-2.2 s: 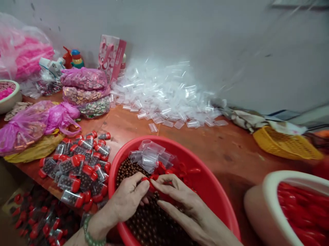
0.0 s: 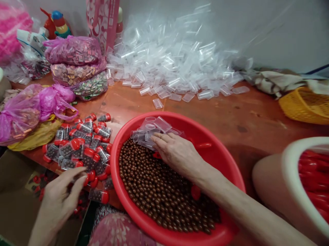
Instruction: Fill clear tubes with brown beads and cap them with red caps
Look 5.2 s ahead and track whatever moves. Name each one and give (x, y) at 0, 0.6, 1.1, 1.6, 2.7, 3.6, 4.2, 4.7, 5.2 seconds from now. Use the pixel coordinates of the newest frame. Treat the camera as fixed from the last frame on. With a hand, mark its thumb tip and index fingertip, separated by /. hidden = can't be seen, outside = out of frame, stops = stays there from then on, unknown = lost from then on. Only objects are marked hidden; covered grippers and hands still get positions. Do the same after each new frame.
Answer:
clear plastic tube: (150, 139) (141, 154) (141, 166) (144, 179) (150, 171) (155, 176) (148, 169) (145, 169) (143, 167)
red cap: hidden hidden hidden hidden (165, 155) (171, 177) (177, 165) (159, 164) (154, 161)
left hand: (85, 178)/(86, 170) (131, 162)/(137, 162) (132, 161)/(138, 163) (137, 188)/(148, 176) (155, 176)/(156, 172) (178, 181)/(162, 173) (163, 174)/(158, 171) (160, 176)/(162, 172) (164, 175)/(163, 168)
right hand: (159, 144)/(150, 139) (145, 162)/(141, 157) (145, 175)/(140, 168) (147, 189)/(143, 178) (170, 159)/(171, 160) (172, 166)/(164, 158) (174, 170)/(172, 159) (165, 171)/(158, 164) (160, 166)/(155, 158)

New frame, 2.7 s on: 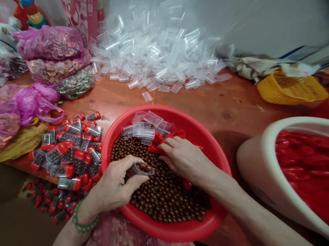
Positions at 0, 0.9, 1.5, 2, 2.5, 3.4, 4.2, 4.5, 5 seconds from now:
clear plastic tube: (140, 170) (145, 176) (138, 168) (135, 169) (133, 167) (129, 165) (103, 210) hidden hidden
red cap: (156, 150) (161, 174) (166, 162) (148, 163) (142, 160) (135, 158) (111, 214) hidden hidden
left hand: (145, 175)/(146, 170) (166, 180)/(153, 171) (152, 172)/(148, 169) (150, 174)/(152, 169) (153, 173)/(153, 166) (144, 165)/(150, 168) (107, 198)/(116, 214) unknown
right hand: (160, 154)/(161, 154) (161, 163)/(153, 156) (163, 167)/(160, 156) (154, 169)/(146, 163) (149, 165)/(142, 158) (133, 172)/(133, 152) (145, 187)/(139, 166) (159, 155)/(151, 151) (152, 148)/(154, 150)

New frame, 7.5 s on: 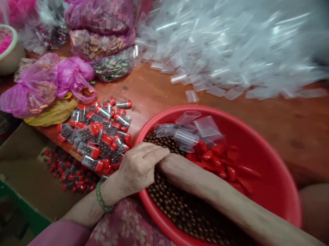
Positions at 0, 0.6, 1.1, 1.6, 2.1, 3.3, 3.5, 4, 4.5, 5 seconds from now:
clear plastic tube: hidden (172, 175) (189, 181) (188, 179) (182, 174) (186, 178) (189, 177) (192, 179) (186, 178) (183, 175)
red cap: hidden hidden hidden hidden hidden (190, 168) (194, 169) (202, 177) (192, 174) (176, 159)
left hand: (155, 156)/(174, 153) (173, 178)/(183, 148) (193, 192)/(203, 161) (190, 188)/(209, 172) (199, 186)/(206, 183) (202, 189)/(201, 186) (201, 186)/(198, 186) (196, 187)/(189, 188) (195, 188)/(187, 186) (192, 159)/(188, 174)
right hand: (162, 163)/(147, 164) (173, 184)/(158, 165) (205, 195)/(177, 171) (200, 189)/(205, 187) (204, 193)/(201, 189) (209, 180)/(208, 178) (212, 180)/(206, 181) (212, 184)/(212, 182) (201, 185)/(196, 179) (175, 177)/(182, 160)

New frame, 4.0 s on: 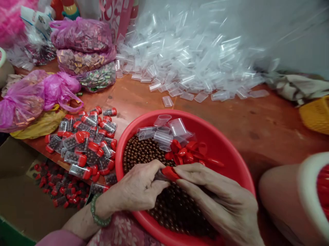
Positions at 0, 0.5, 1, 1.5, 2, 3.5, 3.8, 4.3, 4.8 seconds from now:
clear plastic tube: (161, 176) (159, 175) (155, 172) (152, 169) (156, 168) hidden (54, 203) stops
red cap: (171, 174) (166, 172) (154, 159) (158, 158) (160, 161) hidden (56, 196) stops
clear plastic tube: hidden hidden hidden hidden hidden (162, 136) (163, 135) (150, 157) (155, 181)
left hand: (167, 183)/(161, 184) (166, 184)/(161, 183) (161, 158)/(161, 172) (155, 153)/(159, 168) (175, 173)/(173, 176) (86, 205)/(90, 191) (145, 177)/(150, 168) (141, 153)/(147, 149) (158, 206)/(155, 183)
right hand: (176, 178)/(173, 176) (170, 180)/(164, 175) (151, 176)/(154, 160) (161, 177)/(163, 156) (152, 190)/(162, 148) (162, 143)/(159, 139) (162, 136)/(158, 130) (149, 162)/(149, 164) (153, 174)/(157, 178)

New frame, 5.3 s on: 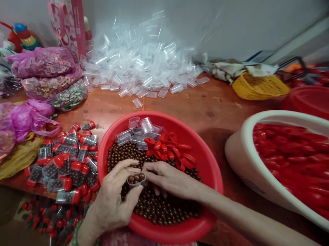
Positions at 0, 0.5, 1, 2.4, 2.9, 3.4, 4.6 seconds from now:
clear plastic tube: (136, 182) (137, 176) (136, 173) (135, 171) (132, 175) (129, 173) (127, 169)
red cap: hidden hidden (158, 147) (150, 167) (131, 172) (131, 168) (130, 163)
left hand: (139, 186)/(146, 177) (141, 180)/(144, 172) (142, 178)/(145, 176) (138, 175)/(143, 172) (140, 181)/(140, 182) (138, 177)/(143, 173) (139, 168)/(141, 173)
right hand: (138, 180)/(146, 185) (152, 144)/(150, 143) (161, 149)/(152, 142) (159, 171)/(148, 171) (139, 175)/(130, 176) (138, 178)/(129, 172) (129, 179)/(125, 156)

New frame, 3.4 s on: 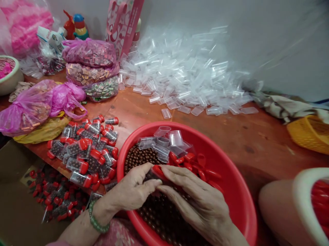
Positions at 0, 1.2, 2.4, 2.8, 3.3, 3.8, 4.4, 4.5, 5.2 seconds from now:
clear plastic tube: hidden hidden (179, 140) (151, 164) (149, 167) (146, 184) (166, 186) (164, 183) (160, 182)
left hand: (164, 183)/(170, 181) (170, 174)/(167, 180) (94, 225)/(104, 205) (139, 177)/(147, 177) (139, 174)/(148, 176) (138, 179)/(147, 157) (172, 195)/(177, 180) (170, 190)/(174, 185) (166, 187)/(170, 181)
right hand: (165, 184)/(160, 174) (152, 181)/(155, 157) (170, 141)/(172, 136) (152, 167)/(144, 160) (153, 171)/(148, 175) (148, 194)/(140, 181) (176, 198)/(160, 186) (178, 186)/(168, 177) (186, 166)/(179, 161)

